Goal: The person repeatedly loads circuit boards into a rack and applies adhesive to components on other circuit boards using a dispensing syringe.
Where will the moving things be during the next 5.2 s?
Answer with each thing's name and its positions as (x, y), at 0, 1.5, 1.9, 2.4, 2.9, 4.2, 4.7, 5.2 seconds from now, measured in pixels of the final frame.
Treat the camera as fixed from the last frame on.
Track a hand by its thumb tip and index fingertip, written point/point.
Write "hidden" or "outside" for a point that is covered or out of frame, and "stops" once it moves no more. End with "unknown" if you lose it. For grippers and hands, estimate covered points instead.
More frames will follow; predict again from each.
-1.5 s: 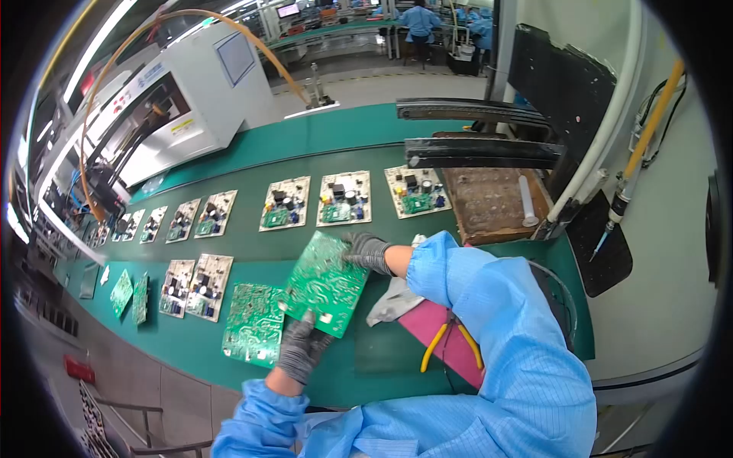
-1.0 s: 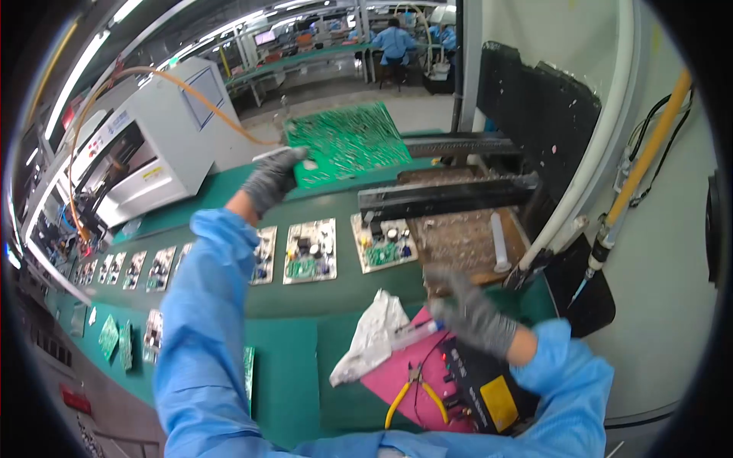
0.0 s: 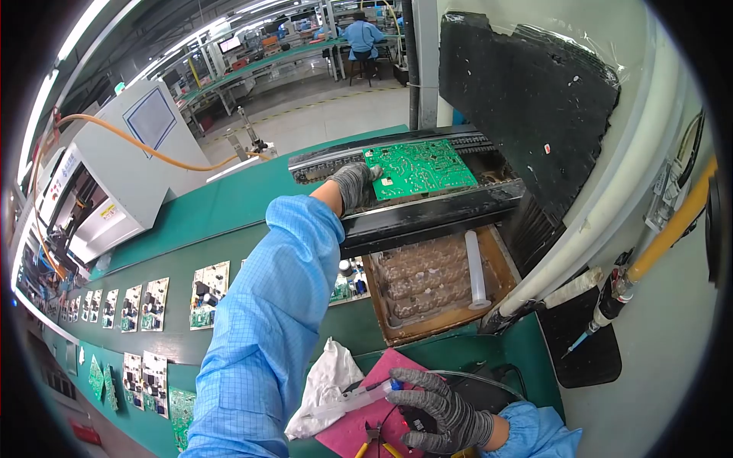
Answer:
green and cream circuit board: (419, 168) (460, 167) stops
green and cream circuit board: (182, 418) (182, 418) (182, 431) (159, 423) (90, 358) (371, 180) (377, 182) (385, 181)
green and cream circuit board: (193, 315) (193, 315) (193, 315) (203, 303) (194, 401) hidden hidden hidden
left hand: (380, 164)/(383, 167) (154, 443)/(160, 446) (181, 453)/(195, 448) (172, 448)/(171, 437) (80, 389)/(89, 370) (336, 180)/(340, 182) (343, 185)/(346, 186) (352, 184)/(355, 187)
right hand: (412, 442)/(400, 396) (375, 419)/(370, 392) (245, 353)/(239, 332) (210, 323)/(202, 299) (212, 426)/(201, 409) outside/(302, 438) stops

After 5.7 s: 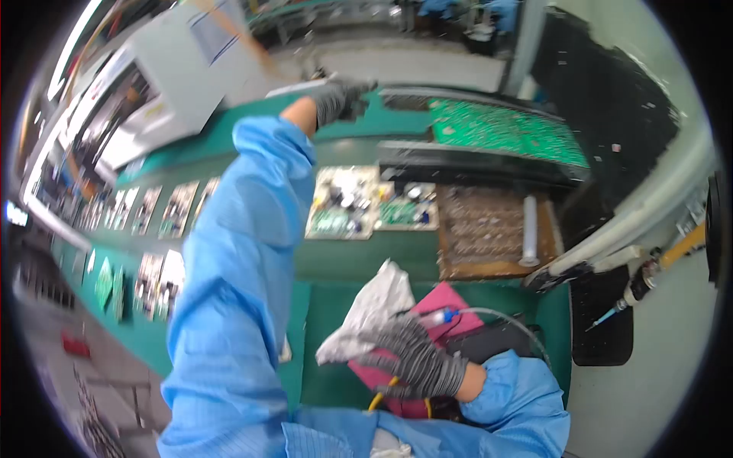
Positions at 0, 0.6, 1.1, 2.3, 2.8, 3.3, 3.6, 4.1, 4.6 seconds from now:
green and cream circuit board: hidden (239, 332) (223, 307) (191, 282) stops
green and cream circuit board: (342, 203) (342, 203) (342, 203) (345, 201) (329, 219) (316, 297) (337, 307) stops
clear dispensing syringe with blue cap: (428, 319) (404, 323) (429, 299) (440, 251) (439, 247) (401, 272) stops
left hand: (377, 82)/(369, 94) (266, 378)/(248, 348) (231, 342)/(217, 316) (334, 249)/(330, 214) (335, 261)/(320, 227) (318, 346)/(305, 313) (334, 353)/(324, 320) stops
right hand: (382, 385)/(364, 356) (423, 334)/(421, 312) (401, 311)/(424, 288) (454, 243)/(445, 253) (453, 252)/(447, 247) (375, 283)/(383, 267) (367, 280)/(390, 259) (362, 282)/(379, 266) (364, 283)/(381, 265)

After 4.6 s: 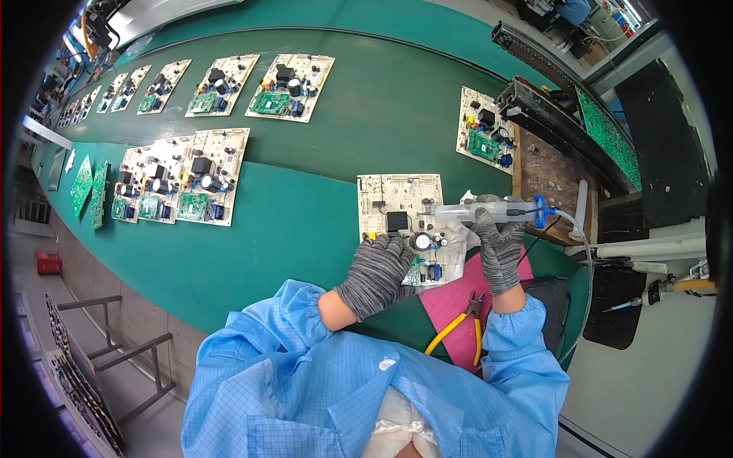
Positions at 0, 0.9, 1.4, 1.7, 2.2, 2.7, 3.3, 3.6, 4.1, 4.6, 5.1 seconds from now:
green and cream circuit board: (403, 230) (404, 231) (403, 230) (408, 232) (514, 16) (569, 82) (579, 96) (582, 109) stops
green and cream circuit board: (487, 129) (487, 129) (487, 129) (487, 129) (487, 129) (487, 129) (487, 129) (487, 129) (488, 135) (424, 210) (410, 226)
clear dispensing syringe with blue cap: (489, 212) (489, 213) (488, 214) (514, 211) (558, 216) (558, 214) (558, 214) (561, 214) (561, 216) (555, 212) (585, 219)
left hand: (413, 287)/(407, 246) (416, 288)/(408, 248) (415, 288)/(408, 246) (415, 287)/(412, 246) outside (521, 39)/(535, 61) (537, 57)/(547, 80) (520, 70)/(520, 95) (491, 170)/(494, 138) (417, 274)/(423, 230) (413, 290)/(410, 247)
right hand: (478, 214)/(495, 200) (477, 214)/(496, 201) (477, 215)/(496, 200) (541, 207)/(526, 198) (576, 221)/(568, 211) (579, 219)/(570, 212) (581, 220)/(569, 210) (583, 222)/(572, 211) (580, 223)/(570, 214) (575, 214)/(564, 203) (589, 215)/(596, 220)

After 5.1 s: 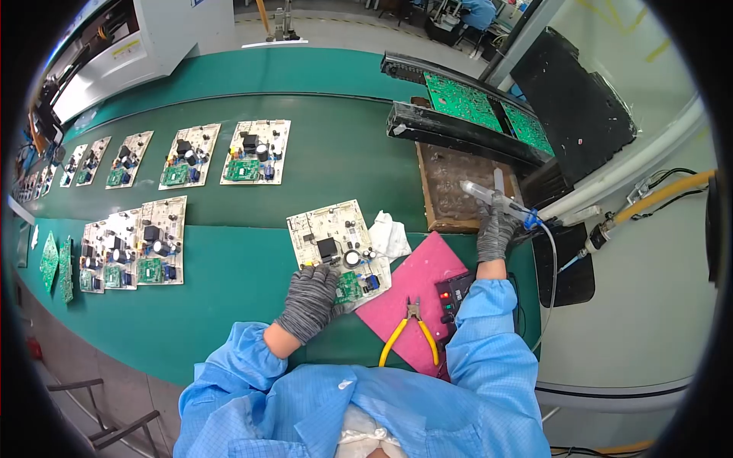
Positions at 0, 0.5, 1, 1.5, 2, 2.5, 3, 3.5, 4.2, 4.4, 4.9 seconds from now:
green and cream circuit board: (334, 254) (334, 257) (332, 255) (332, 255) (332, 254) (332, 255) (352, 254) (354, 49) (439, 91) (440, 92) (446, 95)
clear dispensing syringe with blue cap: (496, 200) (454, 211) (410, 220) (404, 221) (402, 222) (402, 222) (452, 212) (464, 216) stops
left hand: (347, 307)/(333, 270) (341, 306)/(333, 272) (342, 306)/(334, 270) (343, 305)/(334, 269) (345, 304)/(333, 270) (346, 305)/(334, 269) (350, 297)/(341, 265) (278, 50)/(310, 49) (389, 71)/(407, 86) (390, 74)/(407, 89) (392, 73)/(411, 97)
right hand: (498, 195)/(509, 197) (474, 208)/(467, 204) (405, 216)/(413, 207) (396, 219)/(412, 205) (394, 220)/(408, 206) (394, 220)/(407, 207) (479, 204)/(469, 203) (481, 210)/(472, 213) stops

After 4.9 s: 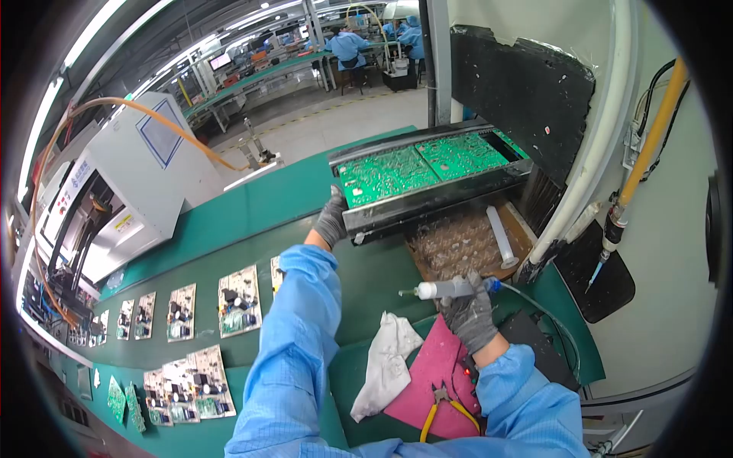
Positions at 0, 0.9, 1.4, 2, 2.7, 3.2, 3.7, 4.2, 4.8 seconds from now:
green and cream circuit board: (387, 176) (397, 189) stops
green and cream circuit board: (278, 275) (278, 275) (278, 275) (320, 270) (349, 348) (372, 368) stops
clear dispensing syringe with blue cap: (456, 289) (457, 282) (457, 284) (453, 291) (424, 310) (399, 332) (400, 334) stops
white wiping cloth: (386, 364) (391, 352) (409, 367) stops
left hand: (333, 181)/(364, 191) (388, 377)/(378, 371) (333, 344)/(320, 335) (319, 311)/(310, 286) (366, 403)/(338, 384) (381, 419)/(357, 395) stops
right hand: (475, 275)/(464, 280) (477, 268)/(465, 269) (478, 271)/(468, 269) (468, 277)/(458, 278) (441, 295)/(429, 296) (399, 321)/(398, 319) (395, 328)/(396, 321) (390, 332)/(392, 324) (385, 335)/(395, 322)

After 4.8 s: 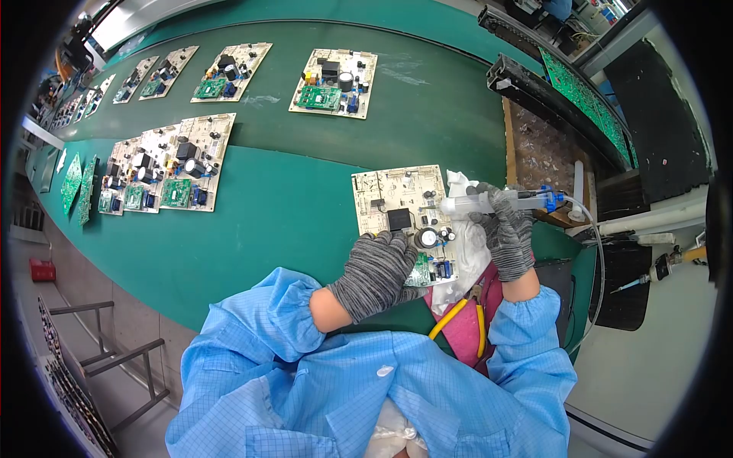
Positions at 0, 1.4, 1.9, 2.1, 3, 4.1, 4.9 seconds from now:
green and cream circuit board: (404, 226) (409, 227) (457, 199) outside (534, 50) (524, 56) (530, 57)
clear dispensing syringe with blue cap: (498, 204) (505, 197) (565, 197) (599, 203) (583, 202) (578, 197) (577, 193)
left hand: (424, 290)/(406, 251) (428, 299)/(410, 251) (428, 256)/(408, 205) outside (488, 9)/(508, 33) (478, 15)/(500, 38) (464, 19)/(471, 49)
right hand: (494, 192)/(502, 187) (527, 182)/(507, 181) (589, 201)/(579, 195) (611, 201)/(603, 196) (599, 202)/(591, 199) (596, 199)/(585, 197) (603, 209)/(588, 195)

